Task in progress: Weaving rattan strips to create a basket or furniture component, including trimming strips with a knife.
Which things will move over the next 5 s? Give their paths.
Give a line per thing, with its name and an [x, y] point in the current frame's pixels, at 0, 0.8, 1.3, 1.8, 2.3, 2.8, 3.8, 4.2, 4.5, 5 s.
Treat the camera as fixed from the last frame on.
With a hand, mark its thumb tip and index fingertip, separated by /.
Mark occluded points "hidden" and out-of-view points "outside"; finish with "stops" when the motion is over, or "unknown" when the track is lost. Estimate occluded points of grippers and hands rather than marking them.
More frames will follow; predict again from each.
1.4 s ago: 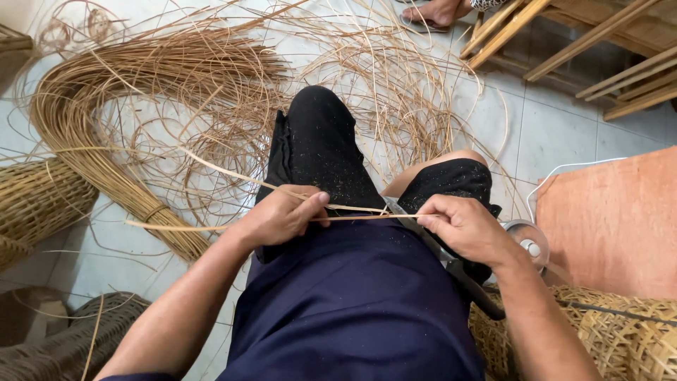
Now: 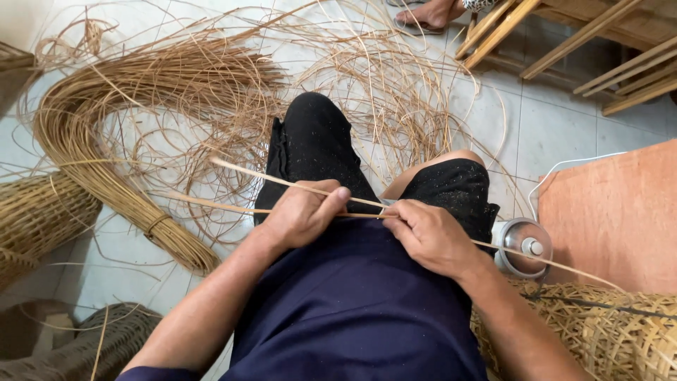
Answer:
long tan rattan strip: [423, 226] [412, 213] [432, 224] [464, 220] [463, 239] [474, 234] [481, 233] [493, 256] [501, 240] [515, 228]
short pale rattan strip: [293, 185] [259, 188] [300, 193] [275, 192] [287, 181] [280, 194] [265, 200] [206, 199] [214, 151] [343, 141]
left hand: [346, 196]/[337, 214] [313, 188]/[309, 210] [380, 203]/[364, 220] [329, 197]/[329, 218] [361, 200]/[361, 224] [350, 200]/[347, 219] [312, 211]/[314, 233] [225, 189]/[231, 212] [215, 139]/[245, 152] [368, 230]/[355, 233]
right hand: [389, 221]/[388, 215] [427, 221]/[425, 221] [375, 223]/[381, 220] [409, 228]/[405, 224] [389, 220]/[391, 226] [390, 230]/[387, 228] [407, 244]/[387, 237] [403, 251]/[384, 252] [412, 245]/[393, 245] [422, 227]/[406, 233]

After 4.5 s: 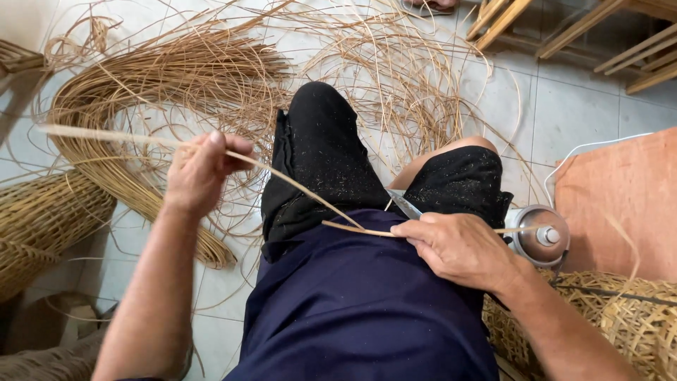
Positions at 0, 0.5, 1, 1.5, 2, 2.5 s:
long tan rattan strip: [506, 231] [520, 218] [522, 247] [501, 253] [506, 247] [511, 199]
short pale rattan strip: [212, 149] [341, 135] [328, 146] [321, 168] [164, 144] hidden
left hand: [213, 137]/[243, 150] [369, 224]/[357, 228] [372, 213]/[369, 216] [340, 186]/[346, 191] [207, 153]/[204, 152] [336, 223]/[342, 211]
right hand: [415, 238]/[395, 239] [424, 219]/[407, 226] [391, 220]/[383, 224] [379, 218]/[371, 215] [396, 232]/[392, 229] [386, 219]/[384, 205]

